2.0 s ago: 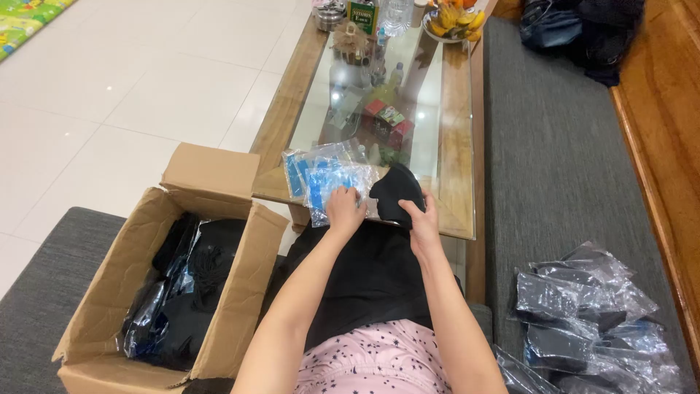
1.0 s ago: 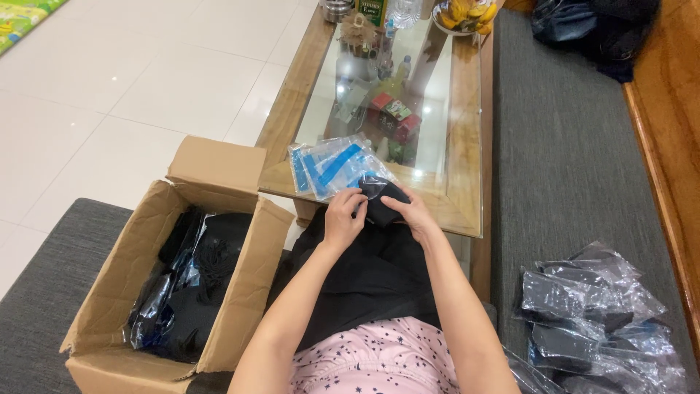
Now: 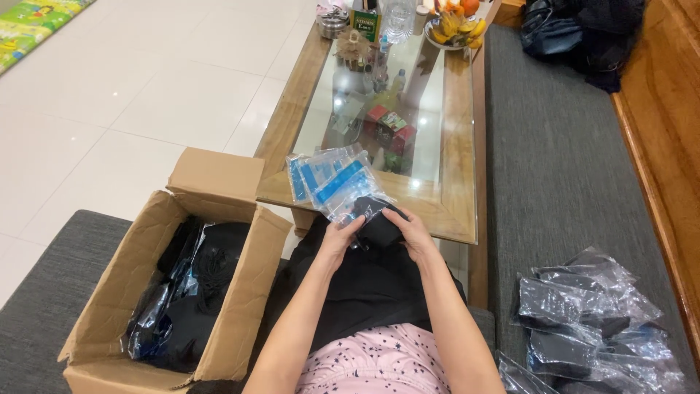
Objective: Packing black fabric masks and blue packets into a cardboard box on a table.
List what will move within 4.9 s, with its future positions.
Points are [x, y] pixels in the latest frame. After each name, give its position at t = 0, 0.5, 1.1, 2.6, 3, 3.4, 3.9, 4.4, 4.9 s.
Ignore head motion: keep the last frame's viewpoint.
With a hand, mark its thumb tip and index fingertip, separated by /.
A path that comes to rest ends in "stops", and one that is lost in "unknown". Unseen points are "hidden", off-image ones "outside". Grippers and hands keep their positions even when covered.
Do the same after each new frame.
stack of black fabric masks: [377, 221] [376, 214] [413, 206] [392, 227] [389, 222] [390, 219] [385, 239] [402, 206] [405, 200]
clear plastic bag with blue stripe: [349, 193] [351, 189] [407, 177] [378, 208] [380, 211] [385, 214] [383, 232] [400, 201] [404, 193]
left hand: [371, 215]/[363, 208] [376, 214]/[369, 211] [329, 185]/[336, 189] [375, 229]/[370, 213] [381, 232]/[373, 216] [384, 234]/[382, 226] [369, 228]/[368, 219] [377, 208]/[352, 171] [392, 202]/[381, 172]
right hand: [379, 210]/[384, 209] [372, 205]/[383, 200] [417, 198]/[427, 203] [401, 238]/[402, 216] [397, 236]/[404, 213] [399, 231]/[408, 213] [421, 218]/[430, 208] [397, 219]/[428, 185] [404, 205]/[423, 179]

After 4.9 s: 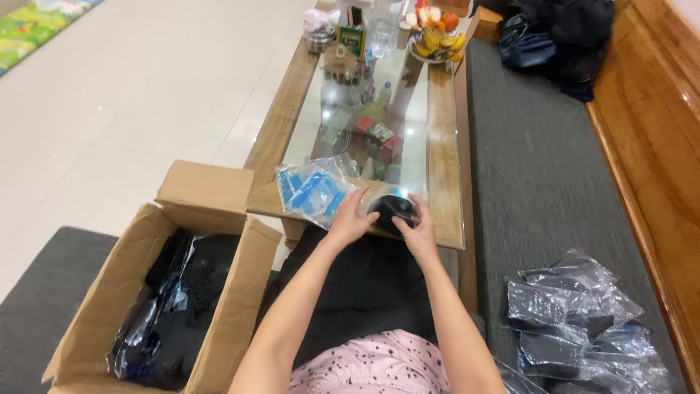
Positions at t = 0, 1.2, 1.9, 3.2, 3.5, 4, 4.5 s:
stack of black fabric masks: [393, 212] [447, 177] [624, 365] stops
clear plastic bag with blue stripe: [392, 206] [453, 172] [624, 363] stops
stack of black fabric masks: [212, 260] [212, 260] [212, 260] [212, 260] [212, 260] [221, 275] [217, 273]
left hand: [379, 215]/[368, 187] [191, 190]/[167, 170] [73, 281]/[46, 263] [168, 309]/[166, 279] [174, 288]/[170, 269] [220, 260]/[190, 266] [224, 257]/[193, 250]
right hand: [391, 218]/[409, 192] [445, 185]/[478, 173] [566, 258]/[608, 279] [397, 278]/[396, 267] [401, 278]/[397, 268] [393, 285]/[389, 278] [391, 286]/[386, 280]

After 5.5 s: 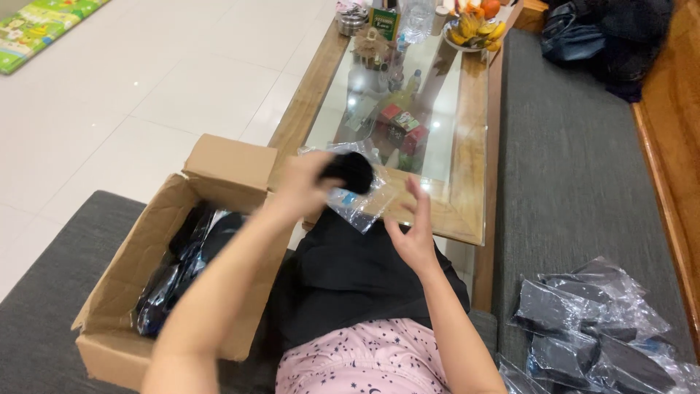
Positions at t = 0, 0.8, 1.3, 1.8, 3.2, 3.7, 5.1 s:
stack of black fabric masks: [348, 172] [416, 198] [420, 194] [430, 201] [372, 221] [369, 221] [367, 224]
left hand: [342, 182]/[339, 162] [407, 211]/[415, 184] [401, 210]/[397, 170] [372, 202]/[355, 185] [378, 229]/[367, 218] [373, 231]/[365, 220] [373, 232]/[365, 220]
right hand: [386, 217]/[411, 175] [418, 209]/[430, 192] [419, 196]/[447, 195] [425, 209]/[444, 202] [386, 239]/[399, 216] [383, 237]/[395, 218] [387, 234]/[392, 230]

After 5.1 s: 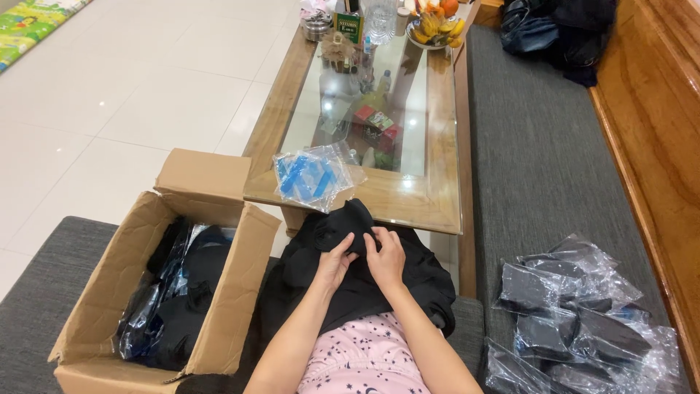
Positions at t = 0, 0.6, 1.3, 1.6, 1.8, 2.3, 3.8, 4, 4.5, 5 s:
black fabric mask: [359, 217] [390, 204] [395, 204] [398, 205] [398, 205] [398, 205] [398, 205] [398, 205] hidden hidden
black fabric mask: hidden hidden hidden hidden hidden hidden [352, 215] [366, 206] [394, 202] [399, 201]
right hand: [367, 236]/[371, 231] [404, 212]/[405, 214] [403, 211]/[424, 202] [356, 239]/[372, 217] [357, 238]/[373, 215] [361, 239]/[370, 214] [369, 230]/[369, 227] [383, 220]/[384, 216] [407, 217]/[414, 212] [373, 224]/[377, 219]

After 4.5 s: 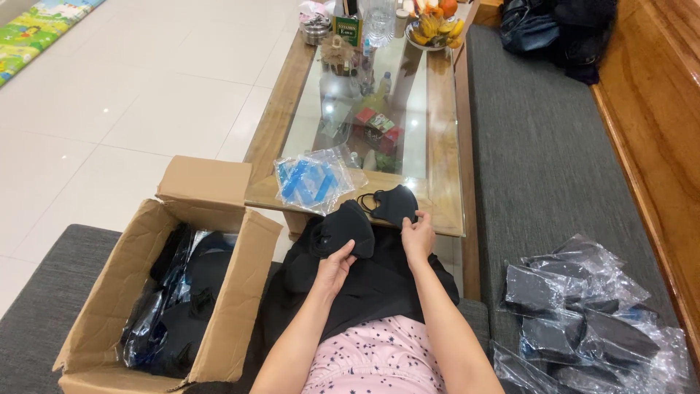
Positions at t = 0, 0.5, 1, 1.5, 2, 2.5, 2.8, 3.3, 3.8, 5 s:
black fabric mask: hidden hidden hidden hidden hidden hidden [355, 216] [365, 201] [396, 204] [397, 205]
right hand: [409, 219]/[416, 215] [375, 228]/[378, 222] [363, 227]/[375, 202] [357, 215]/[358, 202] [359, 212]/[360, 207] [353, 216]/[355, 213] [359, 229]/[361, 222] [382, 212]/[385, 209] [405, 215]/[412, 213] [363, 239]/[375, 215]

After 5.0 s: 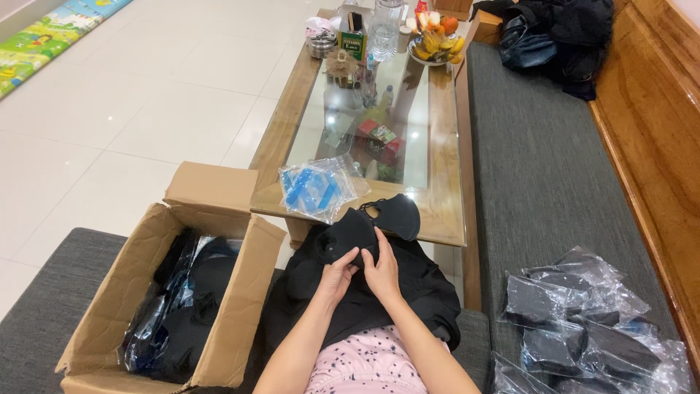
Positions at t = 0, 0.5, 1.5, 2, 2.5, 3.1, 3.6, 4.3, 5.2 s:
black fabric mask: hidden hidden hidden hidden [360, 225] [357, 226] [397, 219] stops
right hand: [364, 249]/[376, 226] [362, 248]/[373, 222] [365, 244]/[371, 223] [365, 246]/[370, 223] [364, 243]/[370, 235] [370, 242]/[369, 239] [409, 232]/[417, 228] [400, 233]/[409, 223] [366, 242]/[371, 225]

